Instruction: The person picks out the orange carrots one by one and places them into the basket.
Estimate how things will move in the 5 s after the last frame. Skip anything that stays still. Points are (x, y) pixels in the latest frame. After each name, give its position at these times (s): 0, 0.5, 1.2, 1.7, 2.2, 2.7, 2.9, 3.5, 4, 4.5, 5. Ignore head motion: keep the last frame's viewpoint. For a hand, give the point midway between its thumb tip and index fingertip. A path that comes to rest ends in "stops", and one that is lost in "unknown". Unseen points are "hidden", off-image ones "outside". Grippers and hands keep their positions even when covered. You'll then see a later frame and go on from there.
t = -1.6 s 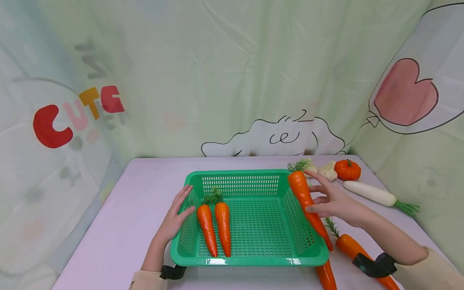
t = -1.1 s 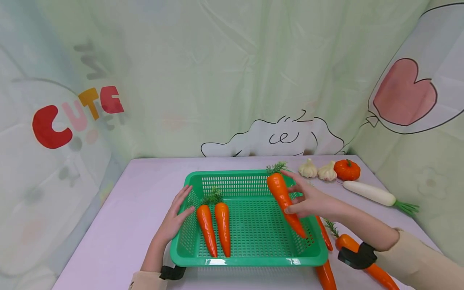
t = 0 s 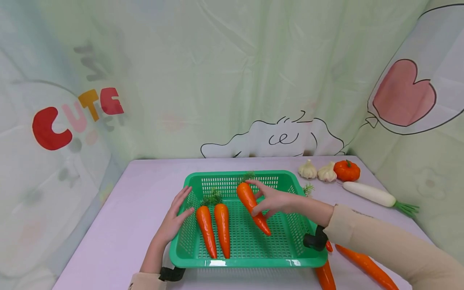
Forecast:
orange carrot with green top: (252, 206) (246, 211) (239, 221) (237, 222) (234, 226) stops
right hand: (260, 197) (253, 202) (245, 213) (244, 212) (246, 211) (249, 202) (254, 202) (275, 204) (298, 206) (323, 216) (348, 221)

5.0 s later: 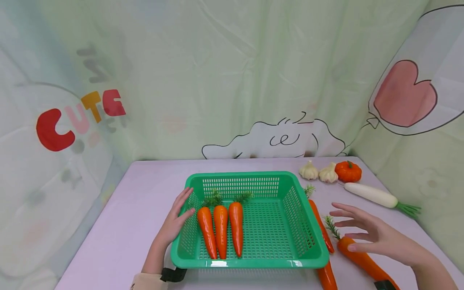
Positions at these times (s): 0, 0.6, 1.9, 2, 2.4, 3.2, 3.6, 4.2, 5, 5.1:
orange carrot with green top: (365, 262) (365, 262) (364, 262) (364, 262) (361, 263) (356, 258) (350, 249) (333, 229) (295, 216) (291, 214)
right hand: (349, 221) (364, 229) (365, 248) (364, 249) (363, 251) (365, 241) (357, 226) (341, 207) (304, 196) (300, 195)

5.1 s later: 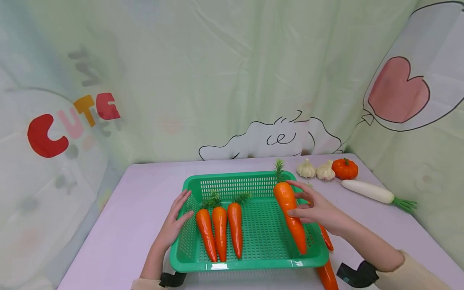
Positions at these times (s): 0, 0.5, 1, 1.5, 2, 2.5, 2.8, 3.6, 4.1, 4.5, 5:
orange carrot with green top: (291, 214) (277, 202) (265, 204) (257, 218) (251, 223) (248, 227) stops
right hand: (298, 194) (283, 185) (270, 190) (262, 206) (258, 209) (259, 211) (259, 208) (270, 201) (288, 200) (306, 199) (323, 195)

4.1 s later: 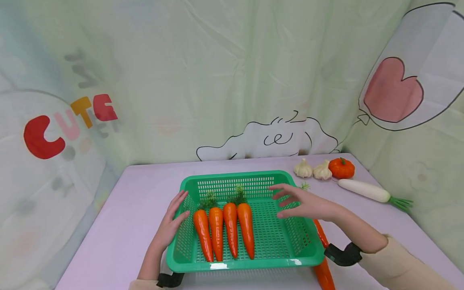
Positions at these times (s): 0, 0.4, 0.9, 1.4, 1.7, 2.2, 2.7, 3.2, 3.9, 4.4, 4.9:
orange carrot with green top: (318, 225) (318, 225) (318, 225) (318, 225) (318, 225) (318, 225) (317, 224) (316, 224) (318, 221) (319, 214) (320, 209)
right hand: (284, 200) (302, 198) (318, 195) (323, 194) (323, 194) (322, 200) (321, 205) (320, 208) (324, 207) (327, 199) (327, 192)

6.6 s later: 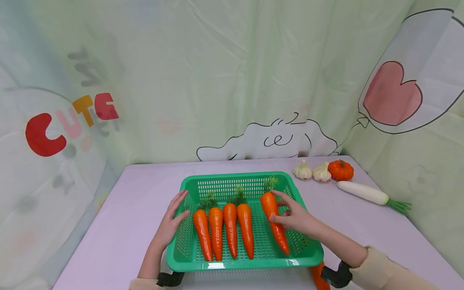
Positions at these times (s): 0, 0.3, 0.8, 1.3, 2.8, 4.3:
orange carrot with green top: (275, 220) (270, 227) (268, 230) (267, 233) (260, 230) (263, 231)
right hand: (281, 203) (276, 210) (273, 216) (273, 223) (271, 215) (325, 206)

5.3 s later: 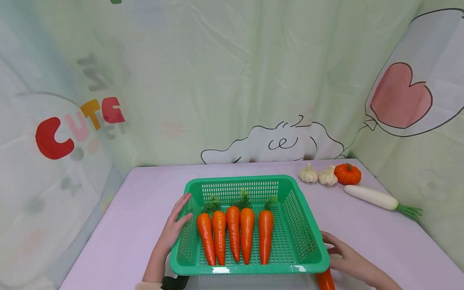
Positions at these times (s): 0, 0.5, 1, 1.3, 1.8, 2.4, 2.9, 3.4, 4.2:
orange carrot with green top: (325, 278) (325, 278) (326, 277) (329, 268) (340, 253) (342, 237) (320, 227) (301, 222) (288, 222)
right hand: (327, 242) (322, 248) (323, 247) (328, 241) (342, 227) (344, 209) (322, 199) (304, 196) (289, 202)

